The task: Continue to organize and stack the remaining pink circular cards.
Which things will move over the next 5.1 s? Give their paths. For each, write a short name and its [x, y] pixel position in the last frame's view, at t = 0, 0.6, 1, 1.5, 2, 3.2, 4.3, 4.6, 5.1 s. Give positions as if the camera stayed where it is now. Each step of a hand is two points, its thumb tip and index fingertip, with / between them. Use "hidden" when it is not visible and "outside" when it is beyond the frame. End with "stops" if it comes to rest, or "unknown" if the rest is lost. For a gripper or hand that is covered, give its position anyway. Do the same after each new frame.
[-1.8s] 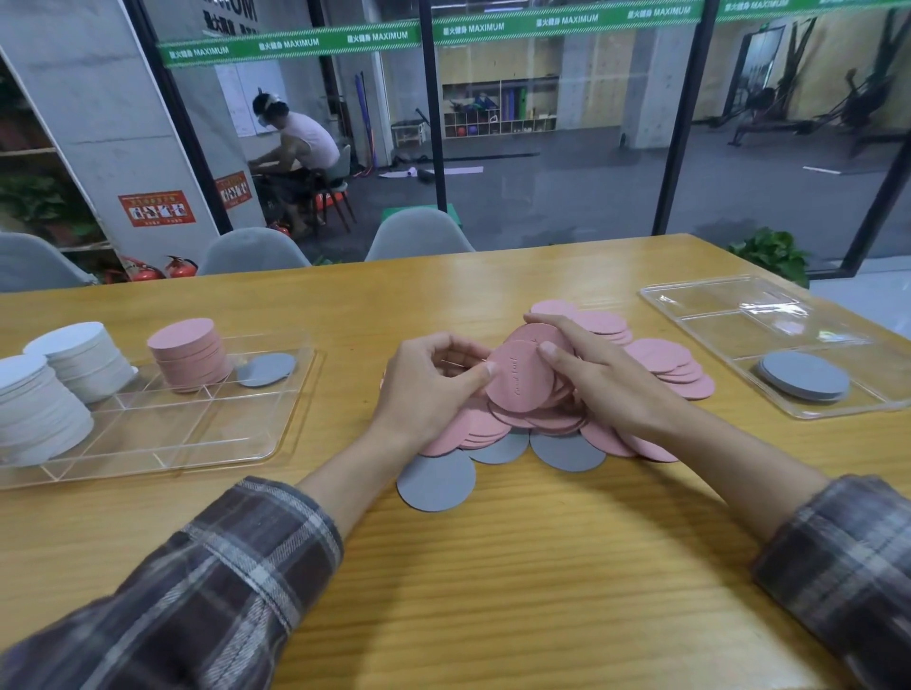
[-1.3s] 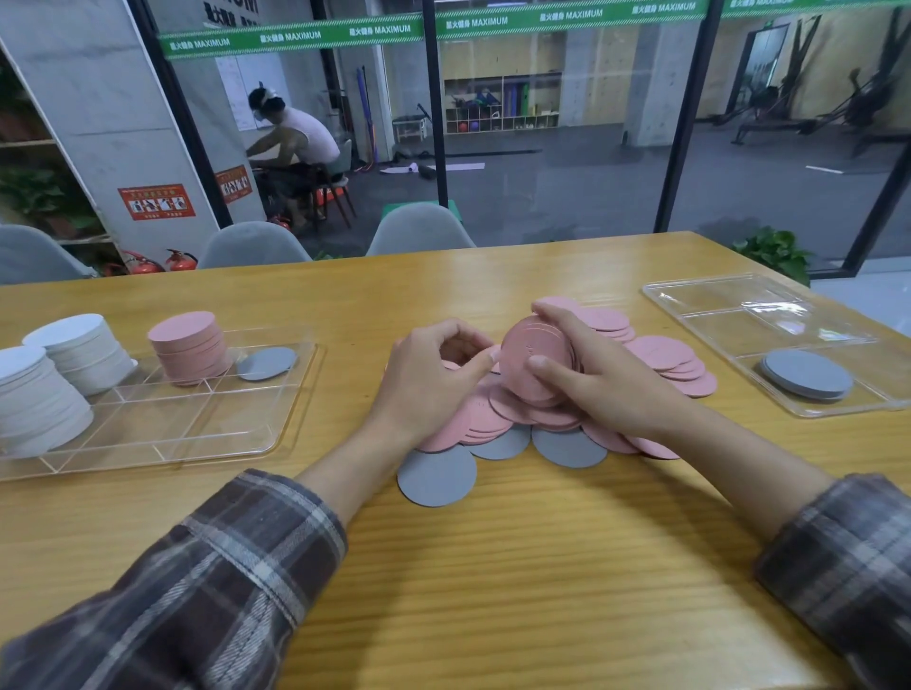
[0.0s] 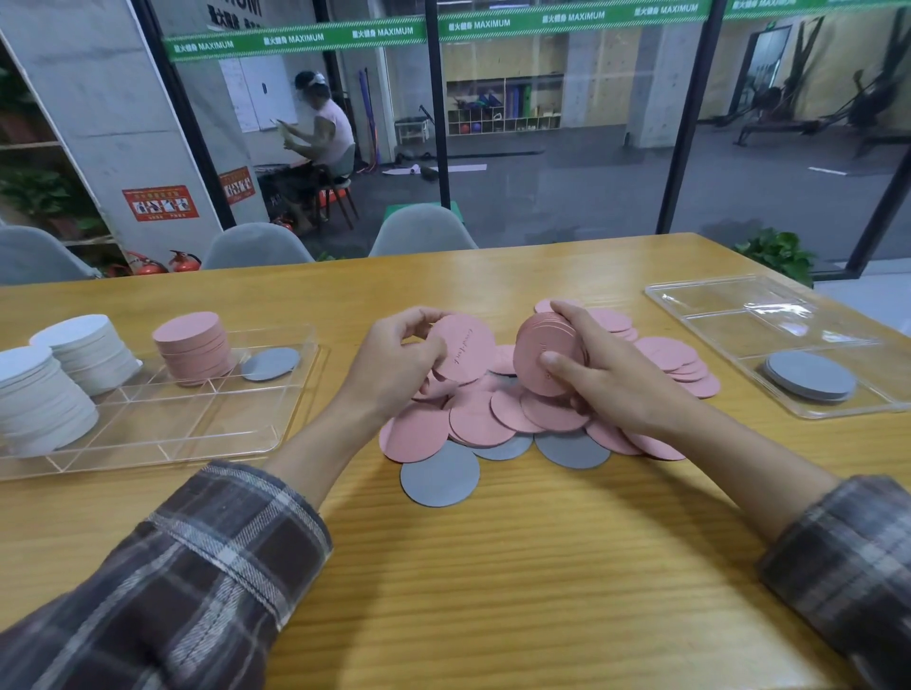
pink circular card: [461, 347] [526, 374] hidden hidden hidden hidden hidden hidden hidden
pink circular card: hidden hidden [493, 409] [482, 376] [532, 376] hidden hidden hidden hidden
pink circular card: hidden hidden hidden hidden hidden hidden [474, 415] [515, 391] hidden
left hand: [432, 349]/[455, 325] [508, 377]/[495, 376] [519, 413]/[498, 394] [456, 370]/[457, 363] [514, 379]/[500, 370] [510, 386]/[497, 379] [484, 418]/[489, 388] [488, 382]/[479, 386] [503, 379]/[498, 382]
right hand: [546, 354]/[552, 301] [534, 344]/[538, 304] [541, 353]/[550, 299] [550, 353]/[556, 302] [537, 352]/[537, 306] [543, 340]/[538, 305] [537, 361]/[538, 307] [541, 349]/[538, 307] [532, 370]/[539, 308]

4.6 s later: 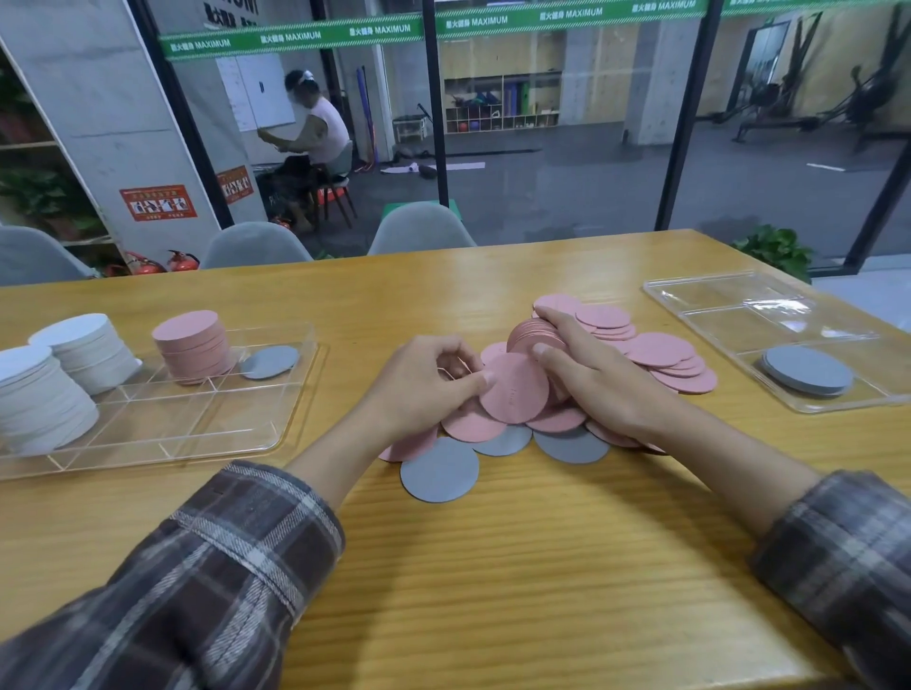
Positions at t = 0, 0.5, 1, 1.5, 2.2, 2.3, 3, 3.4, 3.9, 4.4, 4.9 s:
pink circular card: [473, 421] [473, 421] [478, 412] [514, 381] hidden hidden hidden hidden hidden hidden hidden
pink circular card: hidden hidden hidden hidden [482, 391] [482, 391] [472, 387] [465, 385] [500, 387] [530, 377] hidden
left hand: [488, 379]/[478, 382] [502, 375]/[497, 379] [479, 396]/[474, 384] [489, 374]/[485, 377] [481, 395]/[478, 371] [481, 395]/[484, 368] [496, 375]/[470, 398] [463, 362]/[455, 375] [474, 386]/[478, 382] [503, 372]/[496, 377] [450, 384]/[440, 360]
right hand: [540, 345]/[537, 303] [530, 366]/[537, 304] [535, 361]/[537, 302] [541, 345]/[537, 302] [536, 372]/[536, 304] [536, 372]/[537, 304] [539, 372]/[537, 302] [537, 372]/[536, 304] [546, 361]/[537, 303] [540, 352]/[535, 302] [536, 370]/[535, 304]

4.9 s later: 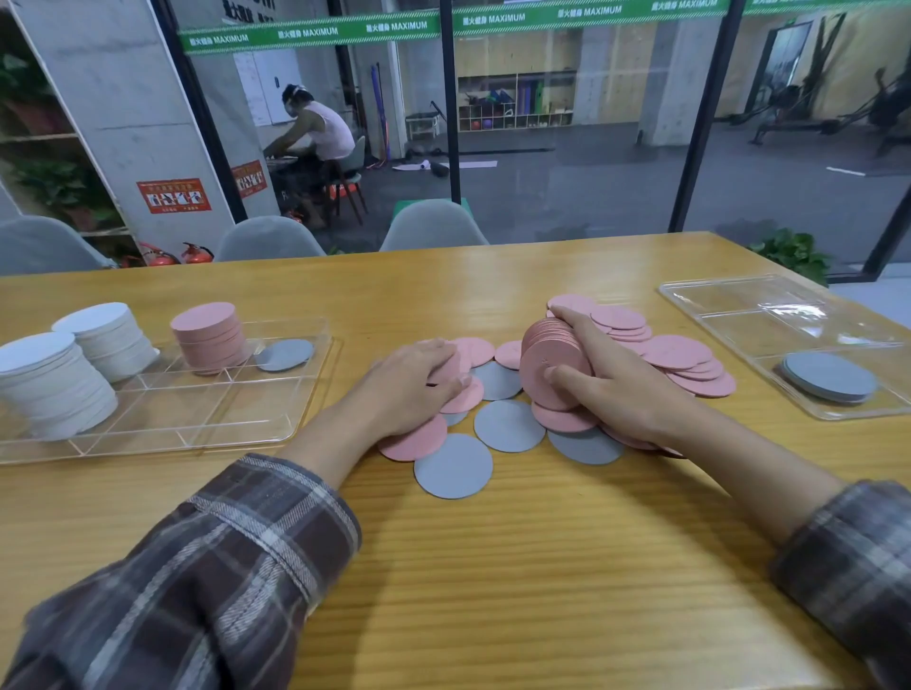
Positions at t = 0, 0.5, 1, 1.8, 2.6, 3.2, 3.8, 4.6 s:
pink circular card: [450, 364] [462, 379] [489, 374] hidden hidden hidden hidden hidden
pink circular card: hidden hidden hidden [468, 376] [468, 369] [541, 380] hidden hidden
left hand: [464, 381]/[453, 357] [488, 420]/[484, 349] [470, 386]/[487, 336] [473, 360]/[472, 353] [453, 379]/[465, 315] [532, 384]/[514, 358] [521, 392]/[517, 321] [525, 395]/[499, 321]
right hand: [551, 369]/[552, 303] [551, 368]/[551, 302] [554, 367]/[554, 302] [554, 365]/[552, 303] [555, 363]/[551, 302] [548, 365]/[552, 299] [544, 393]/[549, 303] [537, 401]/[546, 309]

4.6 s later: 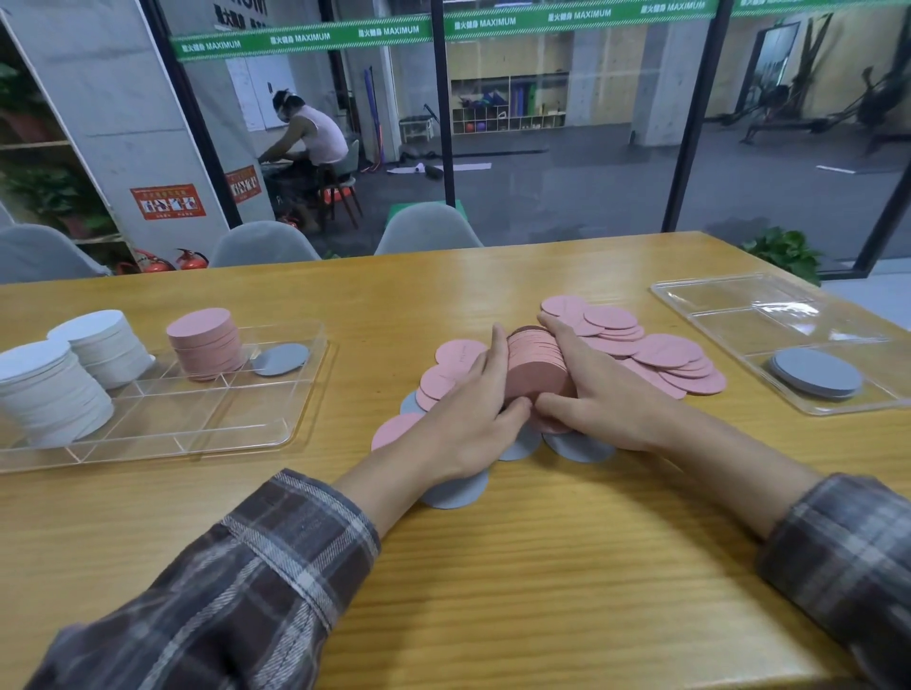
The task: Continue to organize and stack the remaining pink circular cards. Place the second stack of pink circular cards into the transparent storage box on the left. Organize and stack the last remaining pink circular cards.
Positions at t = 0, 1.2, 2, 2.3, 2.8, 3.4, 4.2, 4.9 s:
stack of pink circular cards: [537, 363] [499, 350] [204, 353] [182, 388] [188, 394] [160, 394] stops
left hand: [519, 396]/[492, 323] [484, 368]/[471, 324] [143, 364]/[152, 347] [119, 399]/[128, 418] [124, 386]/[132, 396] [272, 336]/[274, 328] [466, 403]/[455, 367] [472, 412]/[476, 335]
right hand: [530, 401]/[539, 311] [520, 359]/[512, 329] [195, 349]/[206, 369] [175, 369]/[197, 396] [156, 361]/[183, 359] [305, 365]/[310, 340] [498, 390]/[486, 359] [487, 379]/[482, 360]

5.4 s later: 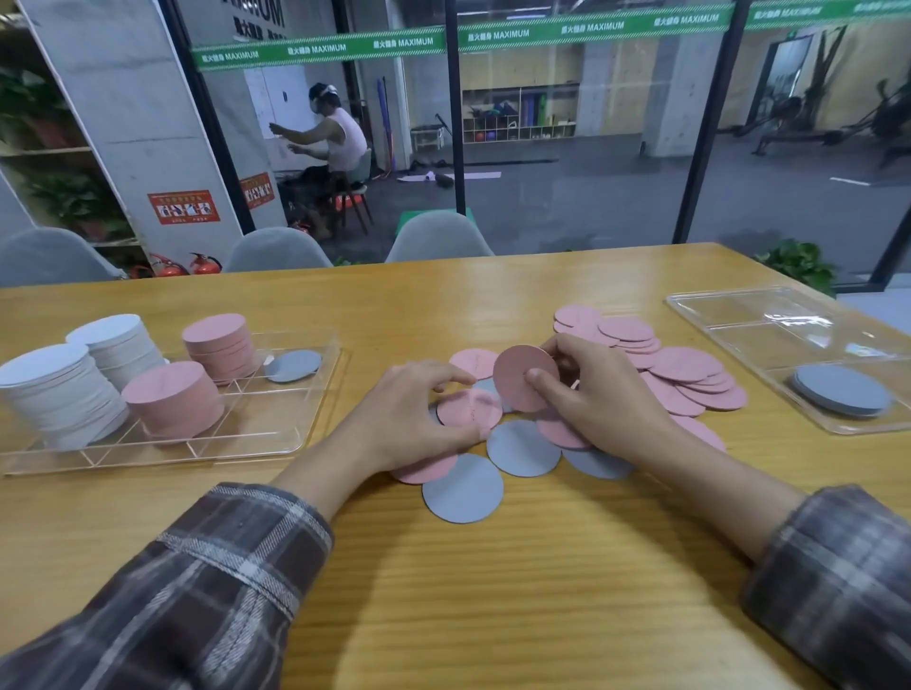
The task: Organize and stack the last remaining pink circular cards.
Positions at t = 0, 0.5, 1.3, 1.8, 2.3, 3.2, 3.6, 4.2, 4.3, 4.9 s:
thin stack of pink circular cards: [525, 378] [524, 380] [508, 393] [510, 392] [525, 375] [540, 368] [549, 365] [555, 364] [556, 363] [619, 360]
pink circular card: [424, 467] [424, 467] [420, 454] [457, 424] [480, 411] hidden hidden hidden hidden hidden
pink circular card: [475, 363] [475, 363] [475, 363] [475, 363] [475, 363] [476, 363] [477, 374] [534, 366] [544, 364] hidden
left hand: [486, 432]/[475, 382] [461, 391]/[470, 363] [452, 460]/[457, 429] [459, 399]/[459, 396] [461, 404]/[465, 388] [474, 369]/[472, 351] [488, 387]/[474, 363] [511, 361]/[503, 350] [520, 360]/[510, 351] [587, 435]/[553, 404]
right hand: [533, 371]/[533, 369] [541, 364]/[529, 373] [518, 382]/[513, 379] [518, 381]/[514, 379] [539, 363]/[531, 366] [550, 352]/[544, 360] [559, 349]/[553, 358] [574, 342]/[558, 359] [579, 337]/[562, 360] [633, 350]/[625, 355]

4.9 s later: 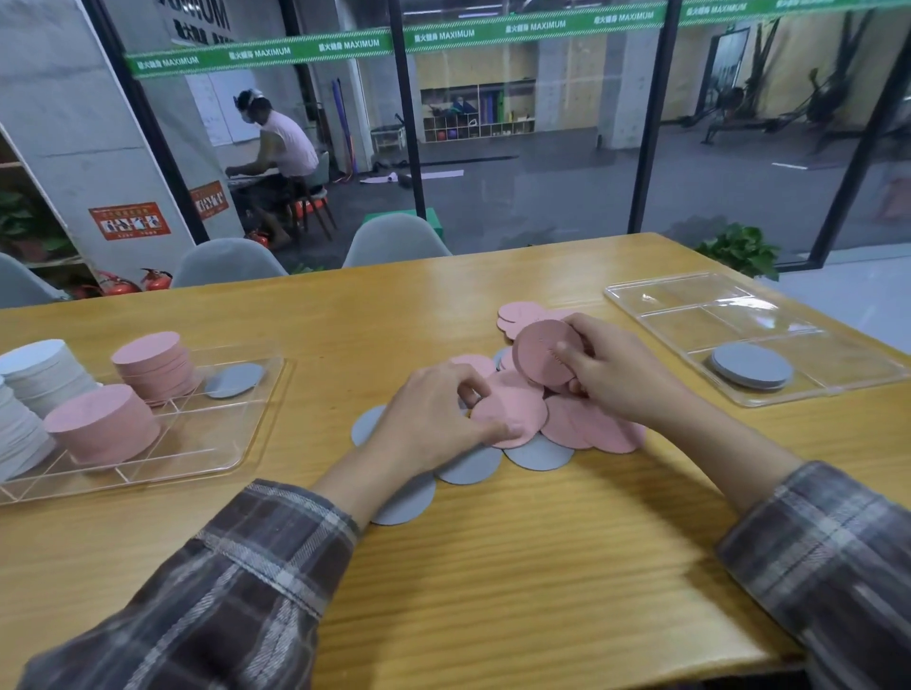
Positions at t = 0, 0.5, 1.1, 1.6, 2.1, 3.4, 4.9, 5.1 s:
thin stack of pink circular cards: [548, 353] [531, 359] [539, 357] [541, 352] [536, 356] [560, 343] [555, 346] [569, 335]
pink circular card: [508, 415] [507, 389] hidden hidden hidden hidden hidden hidden
pink circular card: hidden [516, 423] [512, 413] [515, 380] hidden hidden hidden hidden
left hand: [519, 427]/[488, 400] [490, 382]/[480, 361] [521, 418]/[497, 398] [488, 374]/[477, 372] [512, 373]/[490, 363] [572, 402]/[539, 395] [602, 440]/[562, 411] [593, 443]/[579, 416]
right hand: [560, 342]/[554, 348] [542, 346]/[521, 342] [552, 346]/[541, 338] [552, 345]/[536, 338] [546, 344]/[536, 338] [569, 330]/[559, 322] [567, 327]/[556, 330] [578, 316]/[572, 321]

